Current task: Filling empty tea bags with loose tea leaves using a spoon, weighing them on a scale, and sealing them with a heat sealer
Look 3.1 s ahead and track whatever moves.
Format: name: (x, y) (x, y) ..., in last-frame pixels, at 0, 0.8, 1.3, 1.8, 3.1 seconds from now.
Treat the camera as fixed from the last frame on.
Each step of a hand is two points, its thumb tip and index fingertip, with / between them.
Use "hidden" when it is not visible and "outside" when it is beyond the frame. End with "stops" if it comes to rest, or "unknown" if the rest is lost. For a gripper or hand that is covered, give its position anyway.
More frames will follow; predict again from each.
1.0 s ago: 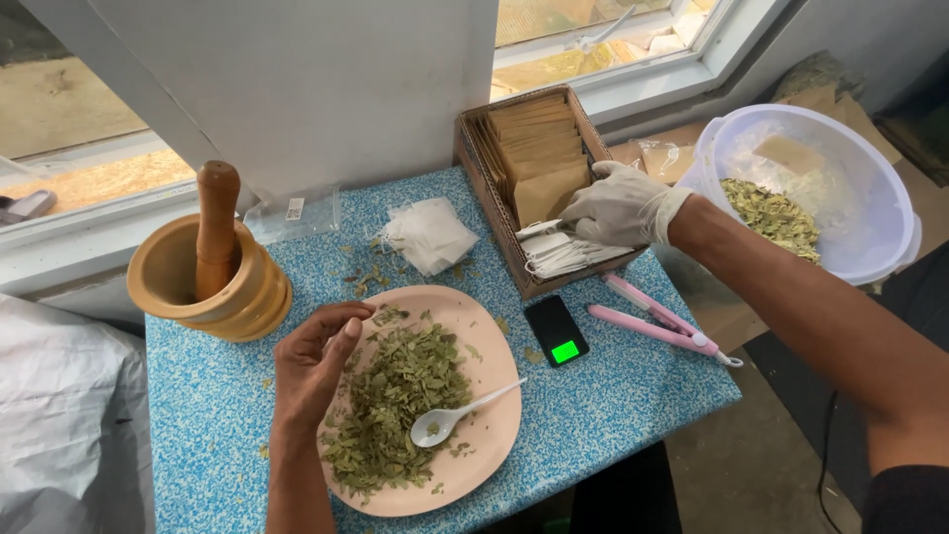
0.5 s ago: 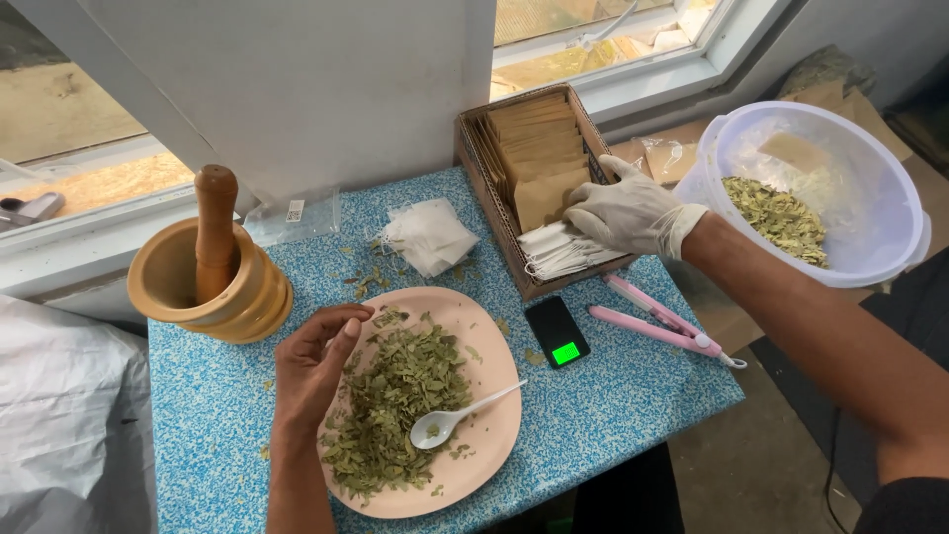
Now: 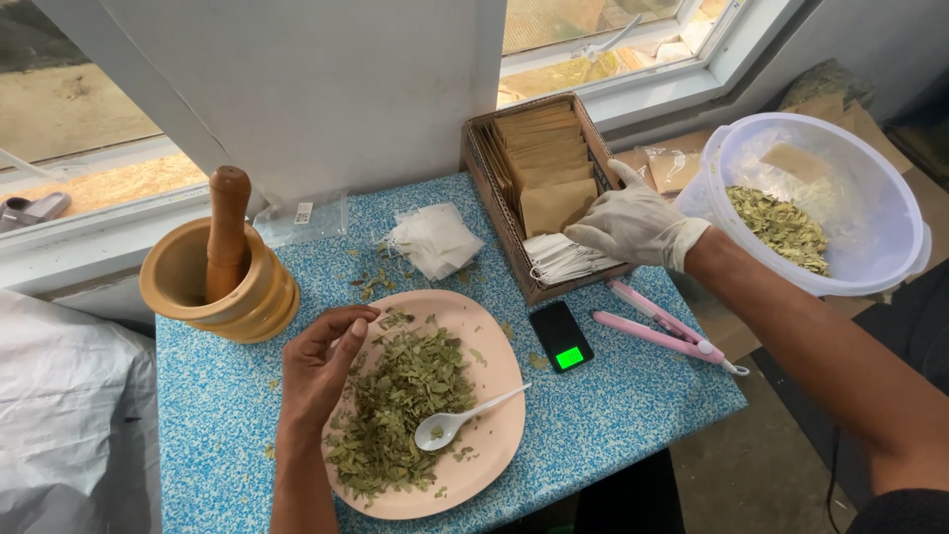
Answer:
right hand: (568, 231)/(584, 242) (571, 249)/(571, 232) (569, 218)/(575, 227) (532, 210)/(563, 232) (537, 189)/(586, 212)

